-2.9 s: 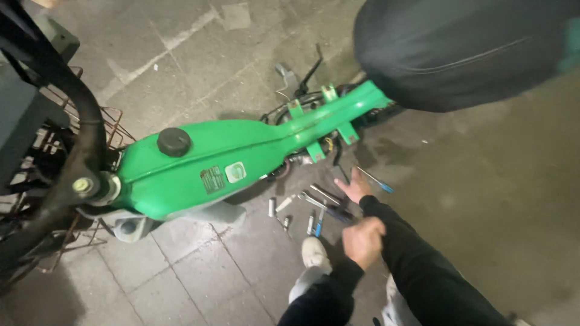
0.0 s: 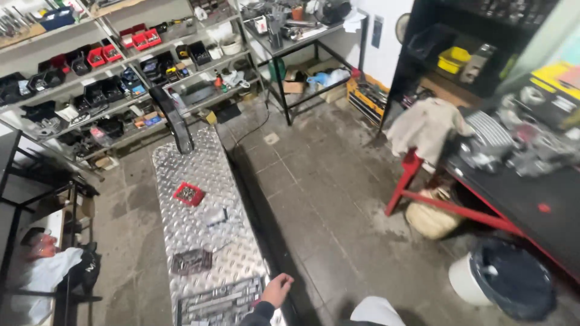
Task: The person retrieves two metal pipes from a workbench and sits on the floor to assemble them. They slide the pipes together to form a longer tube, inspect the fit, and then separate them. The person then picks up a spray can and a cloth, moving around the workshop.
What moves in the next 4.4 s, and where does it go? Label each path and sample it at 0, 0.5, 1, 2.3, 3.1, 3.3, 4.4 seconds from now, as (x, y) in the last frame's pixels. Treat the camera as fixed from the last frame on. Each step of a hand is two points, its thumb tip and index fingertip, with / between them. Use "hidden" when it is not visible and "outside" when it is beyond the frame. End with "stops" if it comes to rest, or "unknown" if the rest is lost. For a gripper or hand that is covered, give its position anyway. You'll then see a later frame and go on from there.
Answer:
dull gray metal pipe: hidden hidden hidden (303, 30) (303, 30) (306, 28) (309, 10)
shiny steel pipe: hidden hidden hidden (304, 24) (306, 31) (307, 26) (314, 17)

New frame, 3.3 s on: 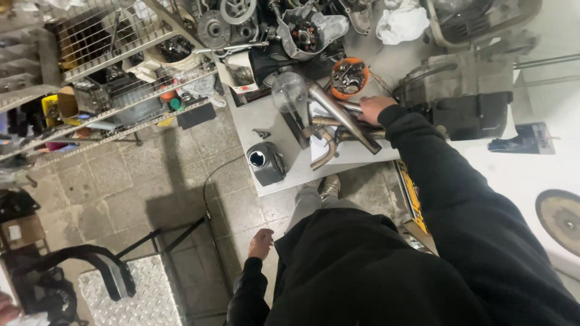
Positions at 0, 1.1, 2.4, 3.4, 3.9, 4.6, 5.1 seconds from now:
dull gray metal pipe: (341, 112) (349, 193) outside outside outside outside outside
shiny steel pipe: (346, 104) (359, 187) outside outside outside outside outside
left hand: (270, 233)/(273, 232) (358, 196)/(369, 186) outside outside outside outside outside
right hand: (359, 118)/(365, 107) (357, 212)/(353, 198) outside outside outside outside outside

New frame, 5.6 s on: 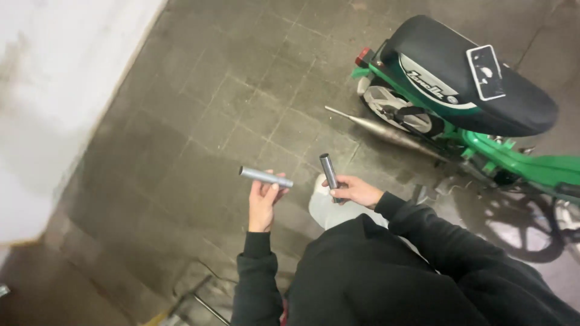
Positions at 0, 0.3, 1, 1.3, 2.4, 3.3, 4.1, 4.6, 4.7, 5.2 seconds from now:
dull gray metal pipe: (266, 177) (263, 103) (298, 74) (307, 102) (315, 108) (312, 103) stops
shiny steel pipe: (331, 177) (319, 124) (306, 130) (307, 137) (331, 127) (328, 123) stops
left hand: (276, 187)/(270, 173) (269, 109)/(270, 101) (298, 79)/(303, 77) (309, 102)/(310, 102) (318, 109)/(319, 106) (308, 106)/(315, 103) stops
right hand: (332, 193)/(324, 186) (314, 136)/(311, 132) (296, 130)/(299, 130) (299, 135)/(302, 135) (324, 127)/(327, 125) (321, 124)/(324, 122) stops

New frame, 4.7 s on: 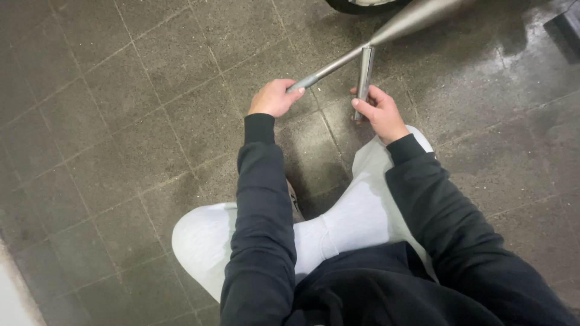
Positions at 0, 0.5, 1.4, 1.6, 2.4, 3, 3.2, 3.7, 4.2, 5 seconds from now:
dull gray metal pipe: (295, 88) (296, 89) (282, 115) (284, 119) (286, 101) (294, 85) stops
shiny steel pipe: (363, 83) (354, 83) (368, 114) (353, 152) (389, 92) (388, 87) stops
left hand: (303, 91)/(298, 85) (301, 94)/(297, 78) (286, 131)/(293, 103) (286, 136)/(296, 110) (292, 113)/(292, 92) (301, 92)/(311, 65) (304, 90)/(313, 65) stops
right hand: (355, 101)/(352, 93) (348, 103)/(345, 94) (341, 115)/(344, 109) (329, 130)/(329, 121) (359, 97)/(372, 96) (367, 103)/(378, 102) (365, 104)/(375, 104) (370, 104)/(380, 103) stops

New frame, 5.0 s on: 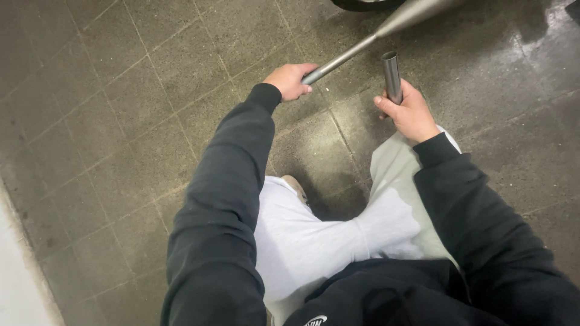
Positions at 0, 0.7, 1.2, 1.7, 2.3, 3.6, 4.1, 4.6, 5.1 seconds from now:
dull gray metal pipe: (302, 83) (303, 81) (302, 81) (303, 80) (284, 75) (232, 126) (236, 125) (238, 122) (272, 100)
shiny steel pipe: (392, 81) (393, 79) (397, 77) (396, 77) (386, 85) (298, 87) (301, 83) (302, 82) (310, 78)
left hand: (310, 90)/(319, 66) (311, 89)/(319, 66) (311, 89)/(319, 69) (311, 89)/(319, 68) (288, 84)/(293, 66) (239, 136)/(238, 123) (241, 136)/(239, 124) (245, 131)/(243, 118) (287, 102)/(279, 96)
right hand: (376, 100)/(385, 98) (377, 99)/(387, 97) (379, 97)/(389, 95) (380, 97)/(389, 95) (392, 79)/(375, 83) (303, 78)/(301, 81) (328, 67)/(316, 59) (328, 65)/(318, 62) (334, 66)/(321, 59)

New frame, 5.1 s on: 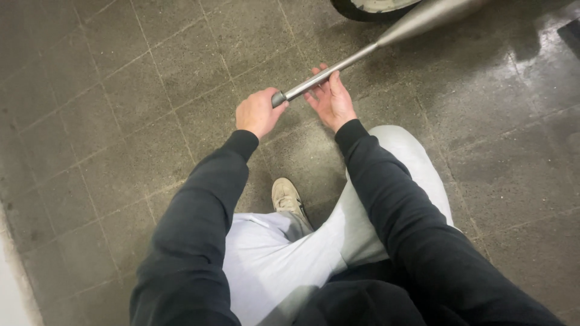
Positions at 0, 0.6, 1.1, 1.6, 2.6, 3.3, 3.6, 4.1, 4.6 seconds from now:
dull gray metal pipe: (273, 101) (274, 101) (273, 102) (272, 102) (268, 103) (260, 109) (267, 114) (287, 156) (323, 180)
shiny steel pipe: (311, 82) (311, 83) (308, 86) (308, 85) (303, 89) stops
left hand: (288, 105)/(280, 98) (288, 103)/(279, 100) (287, 109)/(281, 93) (283, 108)/(276, 98) (283, 110)/(272, 99) (274, 99)/(274, 103) (276, 100)/(278, 105) (289, 139)/(286, 143) (325, 182)/(325, 176)
right hand: (335, 71)/(323, 64) (334, 71)/(322, 68) (326, 78)/(317, 73) (323, 78)/(315, 73) (318, 79)/(310, 74) (317, 79)/(312, 71) stops

